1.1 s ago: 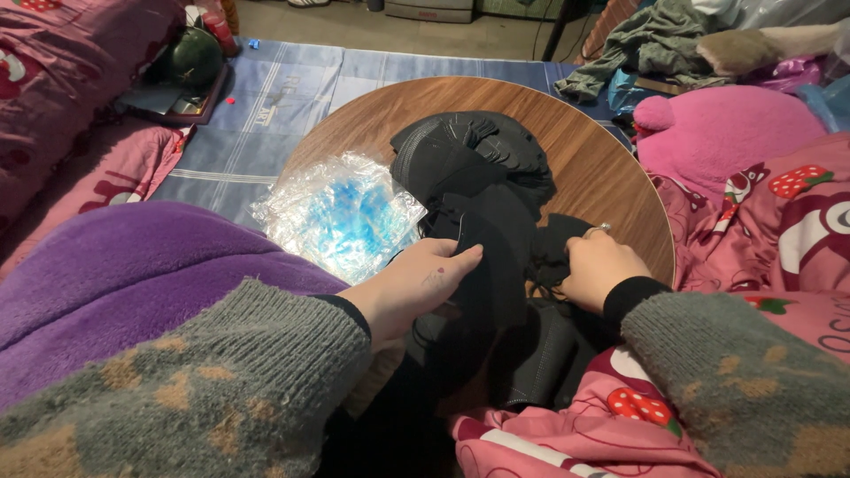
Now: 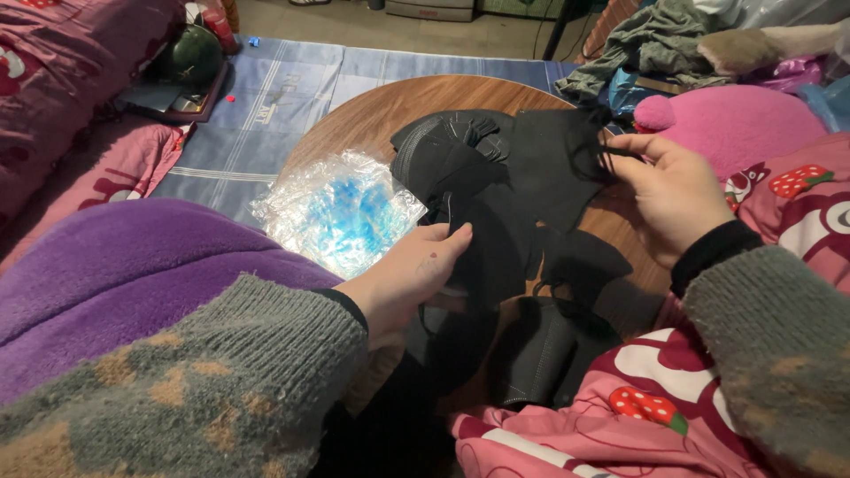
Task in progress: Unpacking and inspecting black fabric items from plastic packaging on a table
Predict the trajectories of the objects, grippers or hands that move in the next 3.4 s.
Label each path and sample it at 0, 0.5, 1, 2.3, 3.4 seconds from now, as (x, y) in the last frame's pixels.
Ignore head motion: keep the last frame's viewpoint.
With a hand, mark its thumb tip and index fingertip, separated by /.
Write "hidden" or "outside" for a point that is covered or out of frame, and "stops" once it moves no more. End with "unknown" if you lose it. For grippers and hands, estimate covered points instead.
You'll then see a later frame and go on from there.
black fabric piece with white thread: (486, 250) (486, 249) (483, 250) (482, 257) (467, 238)
black fabric piece with straps: (558, 162) (569, 201) (558, 233) (532, 235) (531, 271)
left hand: (470, 223)/(477, 257) (469, 225)/(482, 260) (472, 228)/(475, 258) (490, 237)/(476, 266) (512, 230)/(515, 260)
right hand: (602, 155)/(603, 147) (611, 178)/(609, 170) (575, 241)/(575, 221) (532, 264)/(528, 252) (518, 222)/(517, 195)

